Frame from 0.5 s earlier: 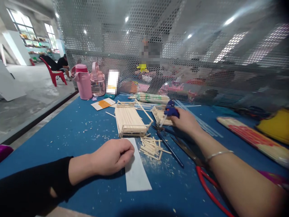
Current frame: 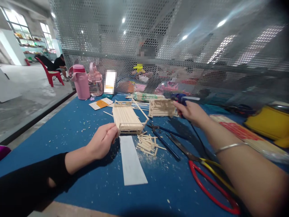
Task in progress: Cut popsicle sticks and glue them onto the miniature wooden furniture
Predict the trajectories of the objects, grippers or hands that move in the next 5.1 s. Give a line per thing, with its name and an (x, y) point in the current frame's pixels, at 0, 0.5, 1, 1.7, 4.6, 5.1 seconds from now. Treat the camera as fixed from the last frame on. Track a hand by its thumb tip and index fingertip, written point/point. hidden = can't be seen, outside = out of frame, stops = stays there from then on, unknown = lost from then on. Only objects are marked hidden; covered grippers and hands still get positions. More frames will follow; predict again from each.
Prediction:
blue hot glue gun: (181, 99) (182, 99) (184, 98) (161, 125) (170, 114) (170, 114)
miniature stick bench with lattice rails: (163, 108) (161, 116) (159, 124) stops
left hand: (117, 127)/(115, 139) (123, 131)/(119, 139) (119, 134)/(114, 128) (123, 131)/(116, 128) (108, 120)/(110, 128) (126, 135)/(124, 144)

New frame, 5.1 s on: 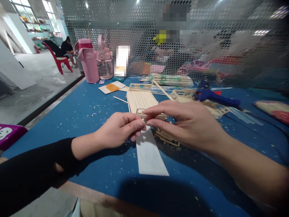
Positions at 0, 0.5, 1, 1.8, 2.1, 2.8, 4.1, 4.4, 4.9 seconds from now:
left hand: (146, 121)/(143, 132) (139, 116)/(132, 112) (135, 118)/(134, 116) (135, 118)/(133, 117) (135, 118)/(133, 117) (135, 118)/(134, 117) (135, 118)/(136, 116) (136, 118)/(138, 114) (142, 116)/(141, 101)
right hand: (148, 120)/(140, 120) (146, 111)/(144, 113) (143, 111)/(142, 114) (143, 111)/(139, 115) (149, 113)/(141, 106) (141, 112)/(140, 96) (154, 110)/(148, 93) (149, 112)/(143, 96) (156, 101)/(158, 82)

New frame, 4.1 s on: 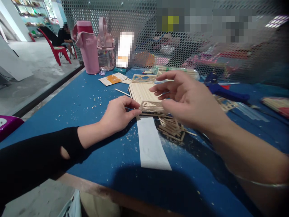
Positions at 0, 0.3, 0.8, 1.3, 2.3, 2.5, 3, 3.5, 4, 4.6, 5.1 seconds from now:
miniature stick bed with angled side rail: (145, 95) (147, 92) (154, 89) (154, 89) (152, 88) (158, 86) (186, 113) (184, 114) (184, 112) (189, 118) (181, 115)
left hand: (138, 111)/(139, 109) (139, 111)/(141, 107) (147, 109)/(147, 92) (152, 111)/(144, 104) (150, 105)/(144, 103) (151, 100)/(145, 98) (171, 126)/(161, 113) (171, 127)/(165, 124) (167, 128)/(166, 128) (168, 115)/(158, 114) (167, 119)/(161, 112)
right hand: (160, 103)/(155, 84) (154, 105)/(148, 87) (166, 92)/(169, 70) (159, 97)/(160, 74) (163, 92)/(165, 66) (182, 81)/(172, 69) unknown

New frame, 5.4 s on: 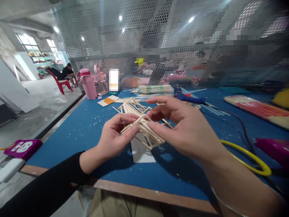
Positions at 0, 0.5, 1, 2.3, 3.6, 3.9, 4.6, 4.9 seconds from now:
miniature stick bed with angled side rail: (138, 120) (139, 119) (140, 120) (127, 107) stops
left hand: (140, 127)/(138, 125) (140, 129)/(140, 125) (143, 129)/(140, 128) (119, 117)/(116, 116) (140, 150)/(139, 148) (145, 149)/(144, 147) (145, 154)/(144, 152) (145, 154)/(145, 153)
right hand: (147, 122)/(145, 102) (144, 121)/(144, 100) (145, 123)/(145, 105) (142, 114)/(139, 97) (164, 121)/(162, 123) (161, 120)/(154, 118) (153, 120)/(150, 122) (147, 117)/(148, 121)

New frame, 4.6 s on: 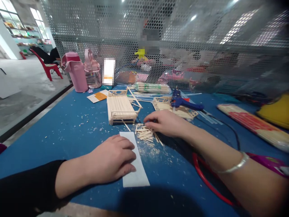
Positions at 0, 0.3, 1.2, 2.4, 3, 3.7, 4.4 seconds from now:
short wooden stick: hidden hidden (135, 142) (137, 163) stops
left hand: (136, 167)/(134, 163) (136, 167)/(135, 163) (134, 145)/(133, 139) (137, 163)/(137, 165) stops
right hand: (147, 124)/(144, 125) (141, 120)/(141, 123) (140, 140)/(133, 140) (152, 136)/(149, 138) (157, 130)/(148, 125) (161, 135)/(144, 132) (166, 139)/(143, 133)

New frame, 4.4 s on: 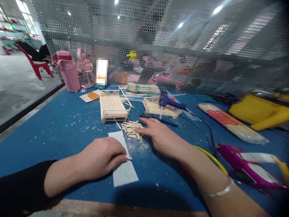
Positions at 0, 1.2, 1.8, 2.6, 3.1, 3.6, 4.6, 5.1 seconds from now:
miniature stick bed with angled side rail: (114, 107) (114, 107) (114, 105) (112, 105) (114, 105) (114, 104) (114, 113) (112, 114)
short wooden stick: (129, 158) (129, 142) (122, 125) (111, 114) (108, 112) (108, 111) hidden hidden
left hand: (127, 157)/(127, 159) (127, 142)/(125, 145) (105, 118)/(102, 107) (99, 111)/(101, 104) (102, 117)/(105, 102) (105, 115)/(105, 102) (113, 125)/(116, 120) (115, 125)/(113, 112)
right hand: (154, 135)/(134, 130) (143, 120)/(139, 122) (123, 121)/(123, 124) (110, 113)/(113, 117) (110, 112)/(110, 114) (109, 111)/(108, 113) (123, 103)/(123, 105) (115, 108)/(114, 108)

